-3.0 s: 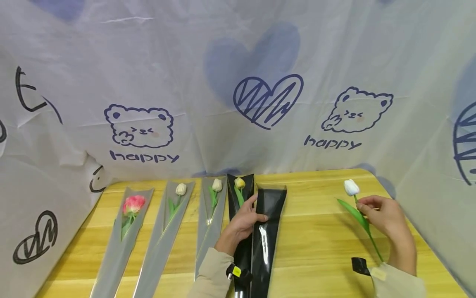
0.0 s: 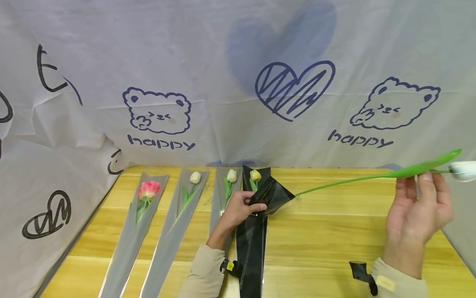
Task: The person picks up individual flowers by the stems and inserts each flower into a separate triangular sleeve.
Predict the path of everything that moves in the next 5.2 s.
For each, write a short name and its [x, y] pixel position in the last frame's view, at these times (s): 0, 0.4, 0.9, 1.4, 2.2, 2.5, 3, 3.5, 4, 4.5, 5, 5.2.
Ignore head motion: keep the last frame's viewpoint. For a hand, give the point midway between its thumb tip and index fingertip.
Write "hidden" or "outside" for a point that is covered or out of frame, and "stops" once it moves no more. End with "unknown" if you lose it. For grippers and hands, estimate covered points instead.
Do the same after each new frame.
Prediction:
white tulip with green stem and leaf: [405, 173] [379, 168] [334, 166] [310, 169] [289, 181] [291, 184] [291, 186] [289, 187] [290, 187] [282, 179] [280, 179] [279, 175]
black triangular flower sleeve: [271, 197] [272, 197] [274, 195] [270, 203] [268, 212] [269, 213] [271, 215] [270, 216] [271, 217] [266, 212] stops
left hand: [263, 202] [264, 203] [265, 200] [266, 200] [273, 194] [276, 193] [280, 194] [280, 195] [280, 194] [272, 187] stops
right hand: [411, 168] [384, 164] [341, 161] [317, 164] [296, 174] [295, 176] [299, 177] [299, 179] [304, 180] [304, 178] [299, 178] [303, 172]

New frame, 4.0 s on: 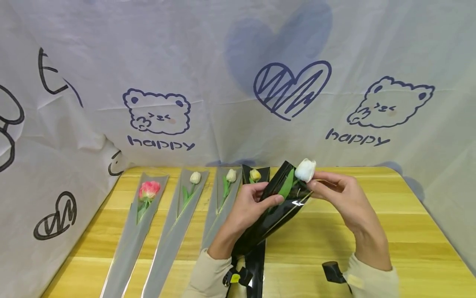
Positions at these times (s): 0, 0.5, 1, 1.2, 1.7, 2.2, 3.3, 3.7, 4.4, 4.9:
white tulip with green stem and leaf: [289, 185] [280, 177] [279, 177] [278, 174] [280, 177] [281, 179] [286, 171] [282, 167] [286, 153] [280, 179]
black triangular flower sleeve: [271, 215] [266, 210] [264, 210] [264, 210] [266, 211] [267, 212] [277, 201] [274, 198] [283, 183] [282, 173]
left hand: [279, 192] [271, 185] [271, 185] [270, 184] [272, 186] [274, 187] [262, 181] [259, 179] [260, 167] [261, 169]
right hand: [302, 178] [302, 175] [298, 176] [302, 170] [298, 174] [296, 177] [300, 172] [296, 169] [305, 157] [305, 158]

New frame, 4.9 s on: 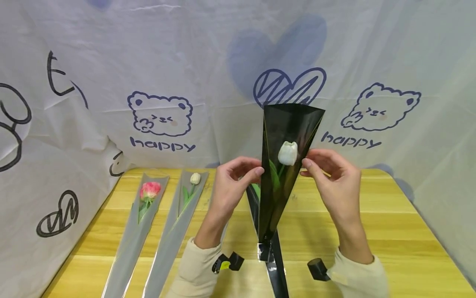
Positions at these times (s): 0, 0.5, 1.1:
white tulip with green stem and leaf: [278, 178] [291, 175] [309, 194]
black triangular flower sleeve: [280, 172] [291, 190] [310, 218]
left hand: [260, 168] [279, 200] [301, 214]
right hand: [301, 158] [312, 160] [378, 168]

